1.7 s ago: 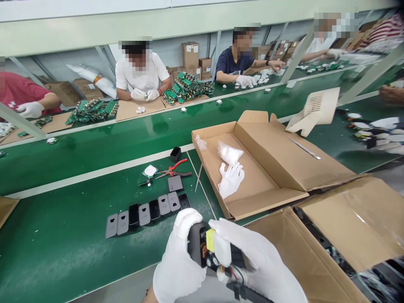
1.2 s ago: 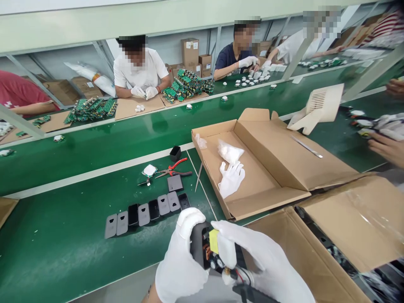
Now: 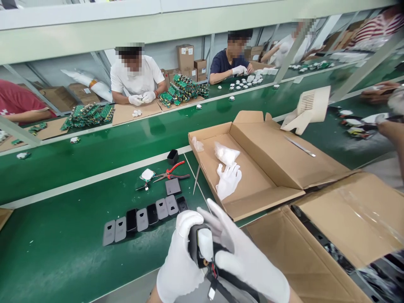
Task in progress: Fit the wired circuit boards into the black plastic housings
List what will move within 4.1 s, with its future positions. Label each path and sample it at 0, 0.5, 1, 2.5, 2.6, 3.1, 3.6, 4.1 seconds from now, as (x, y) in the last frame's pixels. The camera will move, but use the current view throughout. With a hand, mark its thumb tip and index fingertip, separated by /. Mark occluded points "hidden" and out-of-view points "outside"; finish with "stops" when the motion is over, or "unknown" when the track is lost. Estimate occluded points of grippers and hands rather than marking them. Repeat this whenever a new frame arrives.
black plastic housing: (197, 244) (173, 233) (159, 227) (56, 190) (39, 193) (99, 261) (173, 257) (172, 246)
wired circuit board with white pad: (206, 247) (156, 219) hidden hidden hidden hidden (182, 247) (186, 240)
left hand: (203, 256)/(201, 222) (162, 224)/(165, 202) (147, 210)/(166, 204) (83, 187)/(83, 184) (57, 187)/(76, 181) (130, 229)/(139, 195) (178, 243)/(185, 218) (182, 241)/(184, 213)
right hand: (213, 254)/(210, 203) (222, 222)/(208, 199) (219, 229)/(203, 211) unknown

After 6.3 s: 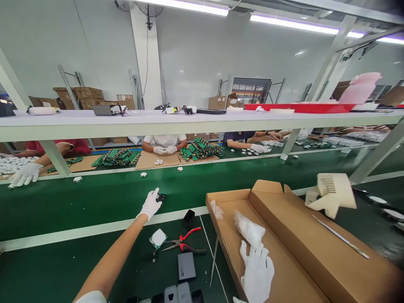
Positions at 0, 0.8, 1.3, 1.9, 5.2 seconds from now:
black plastic housing: (160, 199) (166, 212) stops
black plastic housing: (189, 218) (135, 217) outside outside outside
wired circuit board with white pad: (158, 239) (155, 242) (165, 263) outside hidden
left hand: (163, 198)/(159, 187) (132, 205)/(139, 196) outside unknown
right hand: (232, 263)/(238, 242) (159, 250)/(150, 237) (168, 266)/(154, 243) outside unknown

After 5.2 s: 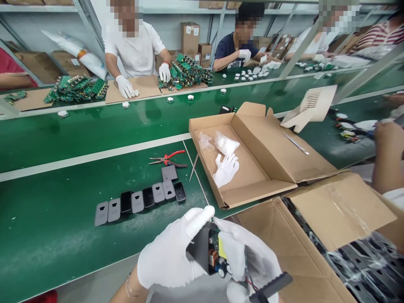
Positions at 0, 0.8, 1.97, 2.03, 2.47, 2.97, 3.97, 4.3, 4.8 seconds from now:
black plastic housing: (201, 248) (197, 246) (194, 238) (191, 234) (193, 247) (187, 232) (95, 130) (118, 141) (126, 155)
wired circuit board with white pad: hidden hidden hidden hidden (204, 250) (181, 233) hidden hidden hidden
left hand: (201, 259)/(212, 210) (201, 259)/(208, 211) (202, 252)/(207, 216) (201, 250)/(204, 215) (205, 258)/(204, 224) (186, 240)/(184, 209) (112, 137)/(107, 125) (125, 147)/(126, 138) (128, 157)/(130, 149)

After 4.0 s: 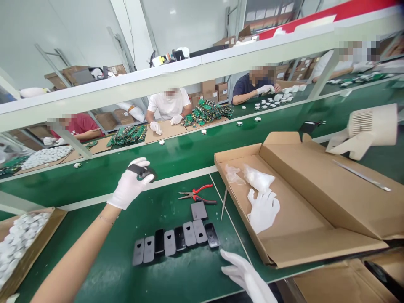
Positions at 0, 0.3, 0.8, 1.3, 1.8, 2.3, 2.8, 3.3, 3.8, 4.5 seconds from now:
black plastic housing: (141, 173) (155, 178) (160, 190) (167, 192) (198, 255) (209, 281) (211, 280) (212, 279) (213, 275) (215, 271)
wired circuit board with white pad: hidden hidden hidden hidden (205, 252) (221, 281) (221, 280) (221, 289) (217, 275) (219, 271)
left hand: (153, 178)/(149, 168) (160, 183)/(160, 175) (161, 193)/(164, 185) (167, 195)/(167, 177) (201, 263)/(208, 228) (208, 289)/(220, 244) (201, 276)/(223, 252) (204, 275)/(225, 257) (192, 262)/(212, 263) (196, 258)/(209, 257)

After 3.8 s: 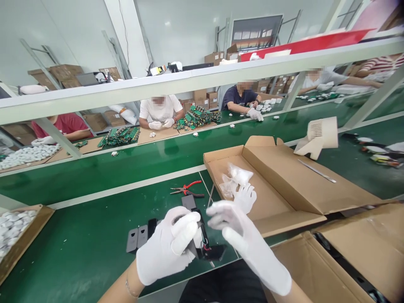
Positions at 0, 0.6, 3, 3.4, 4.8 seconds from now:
black plastic housing: (198, 238) (201, 237) (220, 244) (223, 221) hidden
left hand: (182, 233)/(197, 227) (185, 231)/(195, 224) (215, 242)/(213, 222) (208, 204)/(222, 204) unknown
right hand: (219, 226)/(208, 212) (214, 232)/(210, 243) (243, 230)/(220, 207) (260, 221)/(228, 214) outside

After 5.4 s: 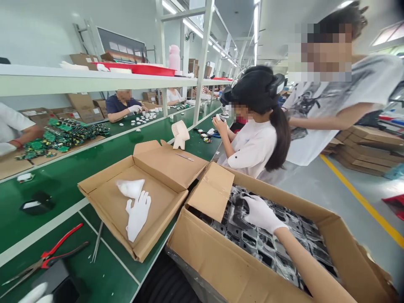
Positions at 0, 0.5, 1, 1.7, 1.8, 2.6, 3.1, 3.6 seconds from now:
plastic-wrapped bundle of housings: (241, 210) (101, 266) outside outside outside outside outside outside
right hand: (248, 215)/(243, 198) (97, 284)/(98, 223) outside outside/(8, 293) outside outside outside unknown

